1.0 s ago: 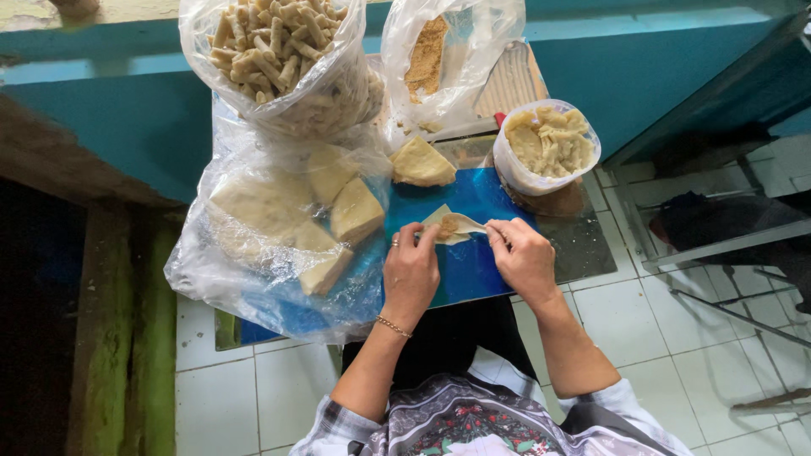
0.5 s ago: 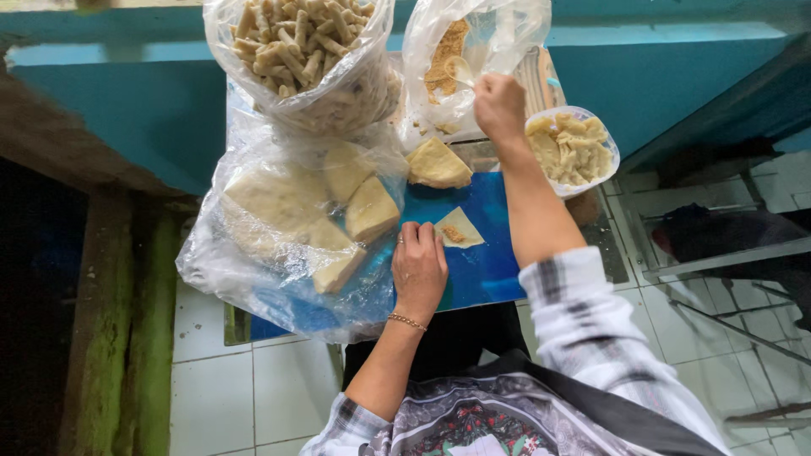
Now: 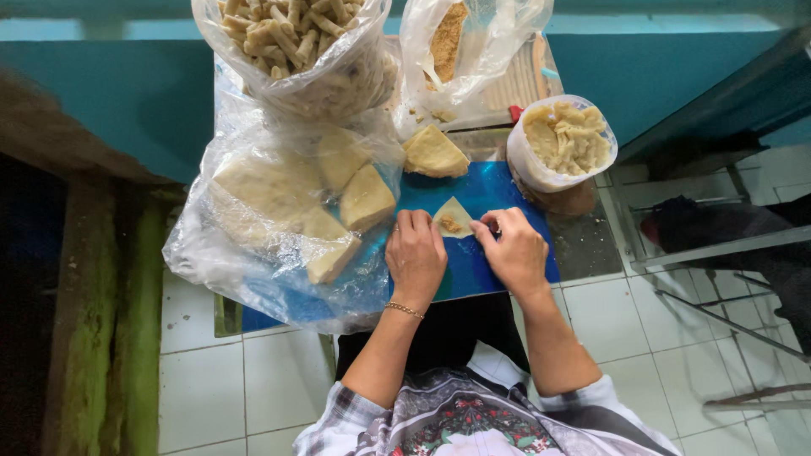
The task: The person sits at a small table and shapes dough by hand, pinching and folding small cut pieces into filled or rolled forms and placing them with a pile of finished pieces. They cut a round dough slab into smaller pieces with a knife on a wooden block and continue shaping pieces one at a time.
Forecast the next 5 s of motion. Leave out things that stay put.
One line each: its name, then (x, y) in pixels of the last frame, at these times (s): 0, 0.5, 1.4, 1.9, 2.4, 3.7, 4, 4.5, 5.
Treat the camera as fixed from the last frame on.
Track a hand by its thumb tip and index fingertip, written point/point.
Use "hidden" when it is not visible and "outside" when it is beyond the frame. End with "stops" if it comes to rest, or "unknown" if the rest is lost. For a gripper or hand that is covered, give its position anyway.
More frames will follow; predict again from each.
triangular dough wrapper with filling: (452, 220) (454, 222) (459, 242) (456, 247) (459, 248) (463, 248) (457, 242) (453, 227) (451, 223)
left hand: (436, 224)/(427, 223) (438, 231)/(432, 221) (449, 260)/(449, 257) (452, 264)/(459, 259) (452, 266)/(457, 258) (453, 252)/(453, 250) (451, 242)/(448, 243) (443, 225)/(442, 225) (451, 229)/(448, 227)
right hand: (473, 221)/(483, 216) (469, 225)/(477, 219) (468, 263)/(460, 249) (462, 260)/(467, 255) (464, 258)/(468, 253) (490, 246)/(468, 233) (460, 253)/(466, 245) (454, 238)/(460, 230) (451, 224)/(459, 221)

